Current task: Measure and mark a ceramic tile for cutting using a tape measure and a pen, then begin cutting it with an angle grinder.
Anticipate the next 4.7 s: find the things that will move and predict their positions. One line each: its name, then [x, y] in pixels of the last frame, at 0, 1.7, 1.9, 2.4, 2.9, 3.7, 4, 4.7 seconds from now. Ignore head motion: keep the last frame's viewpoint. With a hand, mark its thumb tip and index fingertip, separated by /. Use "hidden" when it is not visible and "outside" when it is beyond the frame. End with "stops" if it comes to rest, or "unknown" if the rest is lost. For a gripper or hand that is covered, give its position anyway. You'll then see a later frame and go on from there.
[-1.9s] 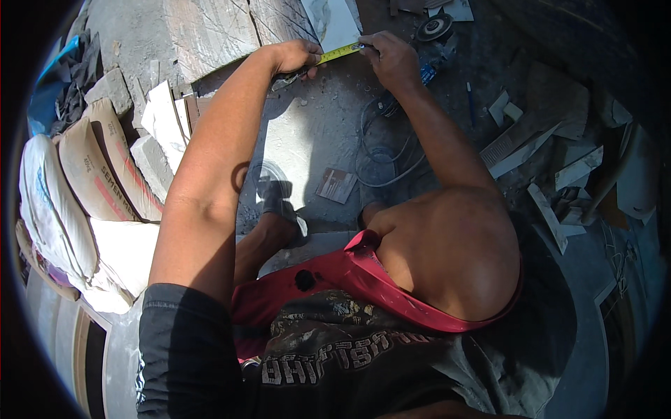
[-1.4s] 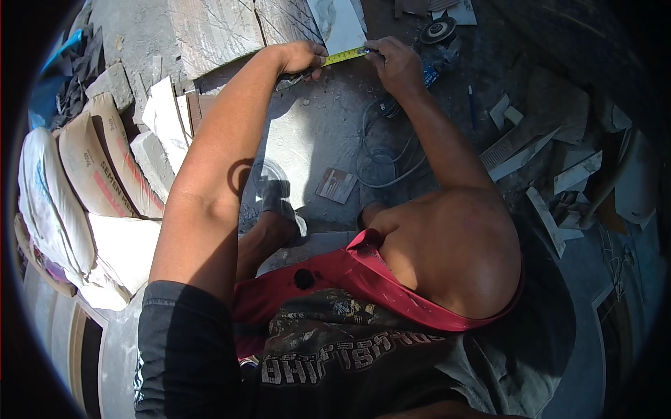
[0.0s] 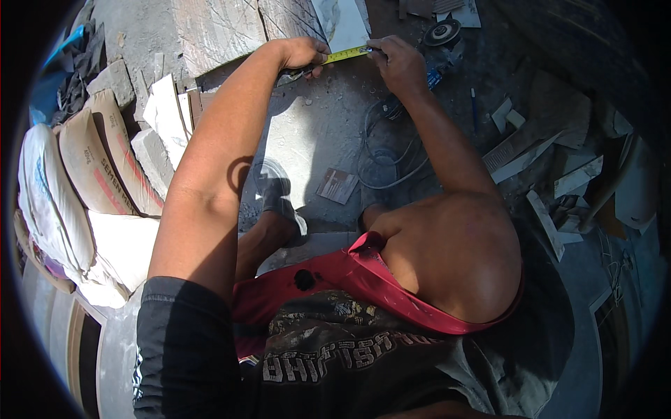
tape measure with yellow blade: [297, 71] [286, 137] [284, 151] [289, 155] stops
left hand: [326, 60]/[329, 66] [307, 112]/[307, 116] [296, 128]/[297, 126] [297, 138]/[296, 134] [239, 135]/[226, 132] [197, 148]/[168, 155] [195, 152]/[167, 157] [201, 156]/[183, 161]
right hand: [370, 54]/[371, 44] [425, 88]/[430, 79] [472, 107]/[478, 105] [489, 107]/[497, 113] [502, 118]/[514, 121] [495, 111]/[509, 107] [427, 81]/[433, 70] [429, 112]/[429, 110]

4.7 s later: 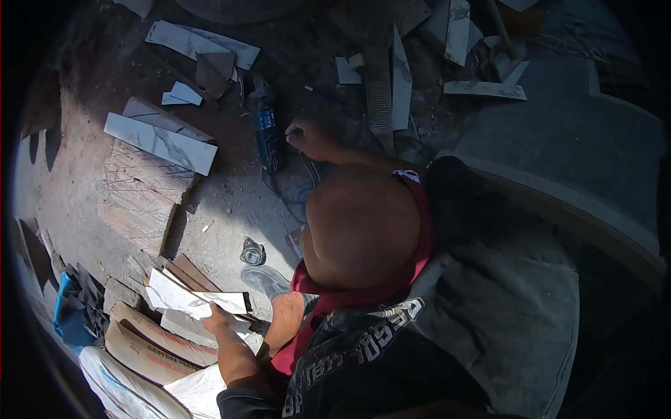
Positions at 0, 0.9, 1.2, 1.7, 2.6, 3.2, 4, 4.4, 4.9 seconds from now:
wider dirty white marble-pattern tile: [458, 28] [458, 28] [458, 28] [457, 28] [454, 31] [431, 55] [80, 234] [64, 326] [104, 362]
left hand: [213, 301]/[207, 314] [142, 274]/[135, 276] [138, 284]/[137, 284] [134, 284]/[133, 283] [130, 296]/[128, 295] [97, 272]/[90, 244] [76, 345]/[71, 307] [82, 349]/[72, 320] [135, 394]/[116, 369]
right hand: [290, 138]/[292, 135] [431, 78]/[426, 82] [440, 61]/[433, 68] [445, 57]/[435, 62] [445, 57]/[440, 63] [457, 114]/[452, 104] [141, 62]/[148, 46] [131, 377]/[66, 354] unknown

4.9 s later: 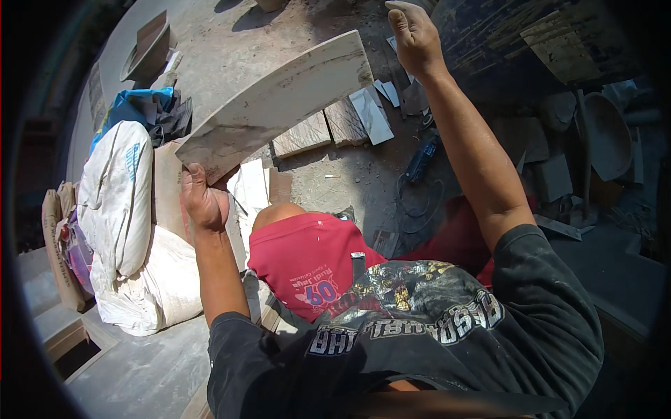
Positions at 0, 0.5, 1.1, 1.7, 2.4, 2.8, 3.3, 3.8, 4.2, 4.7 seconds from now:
narrow white marble-pattern tile strip: [370, 114] [370, 114] [370, 114] [370, 114] [358, 89] [360, 88] [367, 75] [412, 59] [413, 62] [414, 75]
wider dirty white marble-pattern tile: [278, 98] [255, 118] [268, 137] [275, 134] [254, 191] [257, 190] [257, 195] [255, 202] [255, 198] [312, 123]
left hand: [191, 163]/[201, 138] [183, 159]/[196, 138] [200, 141]/[228, 129] [263, 136]/[272, 134] [236, 202]/[241, 197] [237, 202]/[241, 197] [237, 207]/[240, 203] [235, 218]/[235, 214] [237, 213]/[238, 207] [308, 126]/[307, 128]
right hand: [385, 17]/[388, 8] [312, 84]/[304, 59] [314, 166]/[306, 122] [319, 180]/[332, 139] [367, 137]/[391, 115] [370, 140]/[387, 116] [382, 122]/[393, 98] [429, 101]/[435, 81] [420, 89]/[424, 82] [335, 129]/[329, 140]

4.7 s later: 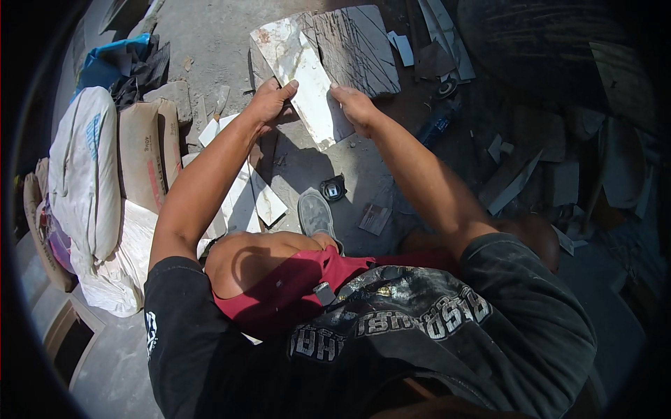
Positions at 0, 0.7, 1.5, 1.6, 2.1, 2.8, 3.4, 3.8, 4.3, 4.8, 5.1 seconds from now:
tape measure with yellow blade: [333, 190] [333, 190] [333, 190] [333, 190] [333, 190] [333, 190] [333, 190] [333, 190] [339, 194] [354, 174] [355, 142]
wider dirty white marble-pattern tile: [302, 81] [375, 58] [379, 50] [380, 50] [376, 51] [377, 62] [372, 51] [371, 47] stops
left hand: [298, 81]/[297, 81] [199, 166]/[212, 154] [184, 240]/[192, 223] [185, 236]/[194, 219] [186, 236]/[195, 219] [228, 219]/[230, 212] [258, 151]/[261, 142] [343, 182]/[331, 165] [348, 194]/[333, 176] [355, 186]/[349, 166] [369, 126]/[366, 131]
right hand: [333, 86]/[324, 98] [390, 73]/[397, 69] [373, 95]/[395, 73] [374, 93]/[394, 73] [372, 98]/[392, 74] [366, 106]/[387, 74] [366, 96]/[385, 65] [377, 95]/[388, 72] [386, 97]/[392, 80] [387, 98]/[393, 82] [379, 90]/[381, 84]

